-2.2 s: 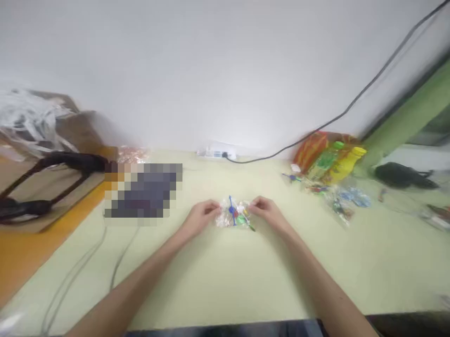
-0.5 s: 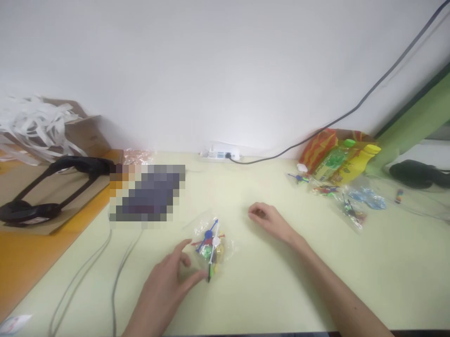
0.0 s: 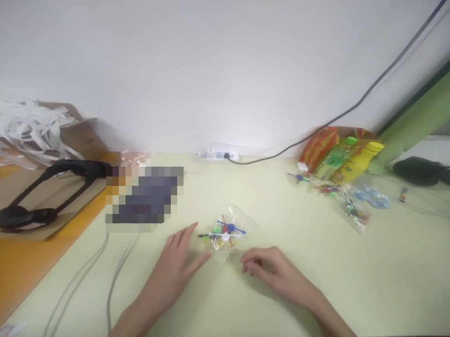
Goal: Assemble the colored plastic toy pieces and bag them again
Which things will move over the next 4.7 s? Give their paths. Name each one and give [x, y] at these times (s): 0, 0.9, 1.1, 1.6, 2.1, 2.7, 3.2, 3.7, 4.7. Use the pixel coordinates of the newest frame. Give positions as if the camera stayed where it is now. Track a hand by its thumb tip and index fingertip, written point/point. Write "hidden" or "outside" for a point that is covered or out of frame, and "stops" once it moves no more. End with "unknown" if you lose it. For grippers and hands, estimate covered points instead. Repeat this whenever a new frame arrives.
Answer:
clear plastic bag: [229, 231] [245, 229] [244, 226] [192, 218] [202, 241] [204, 187] [205, 182] stops
green round toy piece: [218, 229] [240, 221] [241, 222] [238, 227] [237, 228] [248, 224] [244, 230] [244, 229] [227, 224]
green plastic stick: hidden hidden hidden [236, 233] hidden hidden [245, 238] [239, 236] [227, 232]
blue round toy piece: [231, 227] [248, 232] [251, 233] [254, 228] [243, 231] hidden hidden hidden [264, 208]
blue plastic stick: [240, 231] [254, 236] [257, 237] [258, 208] stops
red plastic toy piece: [225, 228] [245, 238] [255, 232] [274, 220] stops
yellow round toy piece: [219, 243] [240, 237] [243, 245] [240, 253] [236, 252] [256, 247] [274, 228] stops
yellow plastic stick: hidden hidden hidden [234, 251] [228, 251] [264, 258] [282, 235] stops
white plastic toy piece: [225, 237] [245, 231] [249, 244] [283, 226] stops
left hand: [204, 249]/[197, 224] [230, 220]/[243, 224] [228, 215]/[240, 219] [173, 226]/[185, 219] [189, 254]/[202, 229] [216, 201]/[218, 188] [224, 207]/[225, 196] [228, 232]/[235, 222] [225, 230]/[228, 225]
right hand: [248, 266]/[241, 272] [278, 208]/[274, 209] [281, 209]/[276, 209] [269, 215]/[263, 211] [234, 258]/[229, 233] [250, 235]/[246, 223] [244, 216]/[242, 219] [241, 233]/[245, 227] [241, 228]/[242, 224]

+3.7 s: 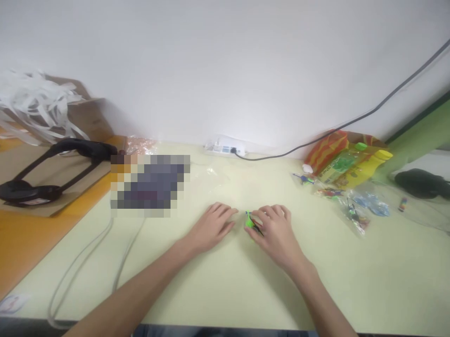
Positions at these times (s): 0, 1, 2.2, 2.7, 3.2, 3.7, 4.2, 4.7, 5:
green round toy piece: [250, 223] [232, 216] [224, 215] [226, 213] [227, 213] [226, 214] [218, 214] [224, 217] [221, 216]
green plastic stick: [245, 230] [234, 224] hidden hidden hidden hidden [228, 216] stops
left hand: [235, 224]/[242, 215] [230, 222]/[234, 218] [224, 220]/[223, 218] [226, 216]/[225, 215] [225, 216]/[225, 216] [222, 218]/[226, 217] [221, 220]/[219, 213] [226, 222]/[228, 204] [226, 222]/[230, 220]
right hand: [248, 226]/[251, 220] [249, 220]/[249, 217] [231, 219]/[235, 228] [231, 218]/[231, 223] [231, 219]/[230, 224] [230, 219]/[230, 226] [230, 226]/[231, 230] [277, 198]/[276, 201] [275, 204]/[270, 206]

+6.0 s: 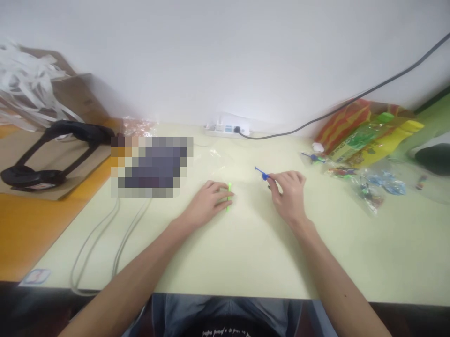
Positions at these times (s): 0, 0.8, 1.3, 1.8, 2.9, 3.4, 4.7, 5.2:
blue round toy piece: [265, 176] [238, 204] [236, 209] [237, 205] [241, 199] [238, 198] [235, 201] hidden
blue plastic stick: [259, 171] [233, 197] [229, 203] [239, 208] [257, 195] [244, 196] hidden [231, 184]
black round toy piece: [278, 196] [278, 196] [278, 196] [278, 196] [278, 196] [278, 196] [274, 188] [245, 202]
black plastic stick: [272, 190] [272, 190] [272, 190] [272, 190] [272, 190] [272, 190] [269, 184] [250, 196]
left hand: [230, 202]/[234, 198] [240, 208]/[240, 201] [235, 213]/[244, 200] [237, 210]/[239, 203] [242, 204]/[242, 198] [239, 203]/[241, 197] [249, 202]/[250, 187] [248, 204]/[248, 201]
right hand: [270, 180]/[266, 180] [237, 211]/[236, 223] [243, 212]/[243, 230] [249, 193]/[249, 214] [263, 207]/[263, 215] [243, 208]/[247, 216] [277, 183]/[276, 188] [247, 201]/[250, 208]

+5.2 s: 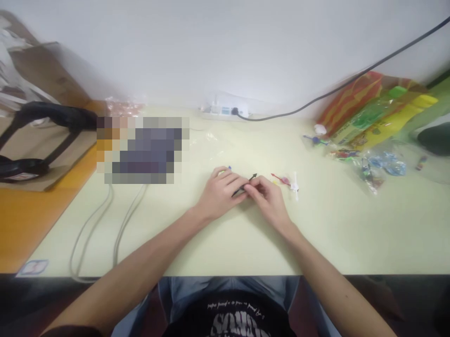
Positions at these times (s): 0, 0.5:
black round toy piece: [245, 187] [230, 173]
black plastic stick: [250, 181] [235, 167]
left hand: [248, 189]/[248, 186] [239, 181]/[234, 171]
right hand: [247, 185]/[250, 193] [260, 178]/[258, 183]

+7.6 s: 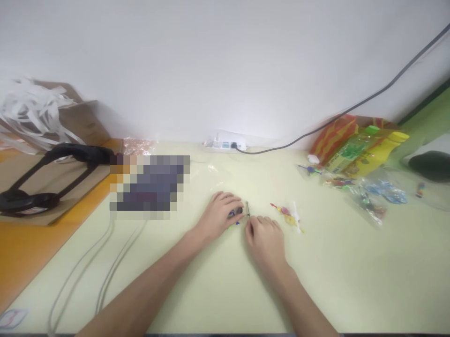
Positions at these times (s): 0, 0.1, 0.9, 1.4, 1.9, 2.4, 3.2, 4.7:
black plastic stick: [248, 210] [246, 209] [239, 220] stops
red plastic toy piece: [283, 211] [283, 211] [283, 211] [283, 208] [290, 189] [247, 217] [247, 222] hidden
yellow round toy piece: [290, 220] [290, 220] [290, 220] [290, 220] [290, 220] [290, 220] [290, 220] [279, 222]
yellow plastic stick: hidden hidden hidden hidden [298, 227] [298, 227] [298, 227] [274, 215]
left hand: [244, 214]/[244, 209] [243, 216]/[245, 211] [240, 221]/[244, 212] [237, 216]/[240, 210] [234, 210]/[239, 205] [243, 222]/[251, 211] [248, 228]/[247, 225] [268, 232]/[273, 216]
right hand: [251, 222]/[251, 232] [249, 221]/[249, 230] [248, 222]/[255, 233] [284, 207]/[285, 210] [295, 189]/[291, 191] [251, 210]/[242, 221] [255, 234]/[256, 248] [279, 226]/[280, 223]

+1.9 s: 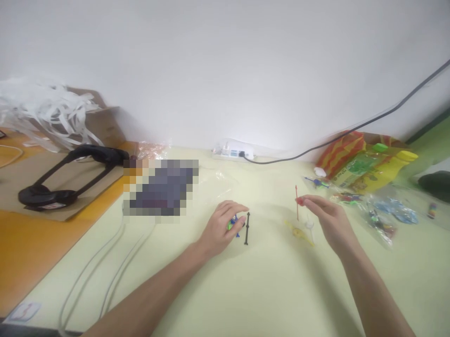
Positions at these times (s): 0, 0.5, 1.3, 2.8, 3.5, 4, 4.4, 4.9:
red plastic toy piece: [300, 201] [257, 226] [256, 232] hidden hidden hidden [267, 241] [267, 241]
yellow round toy piece: [298, 232] [298, 232] [298, 232] [288, 233] [290, 237] [287, 234] [276, 224] [277, 226]
yellow plastic stick: [307, 239] [307, 239] [307, 239] [283, 226] [296, 245] [297, 229] [298, 218] [284, 224]
left hand: [244, 218]/[249, 214] [252, 231]/[260, 221] [257, 237]/[256, 235] [277, 243]/[281, 227] [285, 234]/[285, 233] [284, 235]/[283, 241] [276, 225]/[274, 229] [278, 232]/[273, 225]
right hand: [305, 202]/[299, 203] [262, 220]/[251, 229] [263, 244]/[264, 258] [287, 238]/[288, 235] [293, 232]/[290, 228] [289, 238]/[283, 242] [298, 227]/[298, 236] [286, 233]/[287, 242]

